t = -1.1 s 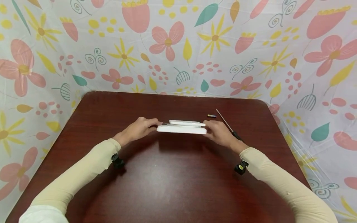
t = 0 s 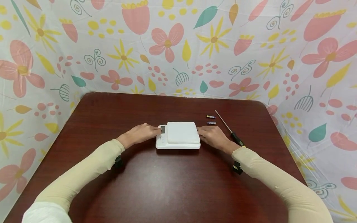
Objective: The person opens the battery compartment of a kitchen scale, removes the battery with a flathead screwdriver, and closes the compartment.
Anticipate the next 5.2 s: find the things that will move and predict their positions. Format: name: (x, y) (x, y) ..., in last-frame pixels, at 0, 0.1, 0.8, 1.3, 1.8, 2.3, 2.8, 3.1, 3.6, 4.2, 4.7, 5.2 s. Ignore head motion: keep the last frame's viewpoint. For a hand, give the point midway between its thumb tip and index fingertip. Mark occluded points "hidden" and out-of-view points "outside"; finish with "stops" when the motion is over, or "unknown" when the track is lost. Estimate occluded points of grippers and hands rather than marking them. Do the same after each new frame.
left hand: (163, 133) (163, 133) (162, 134) (163, 134) (163, 127) (167, 129) (166, 130) (166, 131) (162, 133) (162, 139) (169, 147) (170, 149)
right hand: (203, 135) (202, 136) (201, 140) (206, 140) (206, 149) (202, 154) (202, 156) (201, 155) (202, 141) (197, 123) (194, 118) (193, 120)

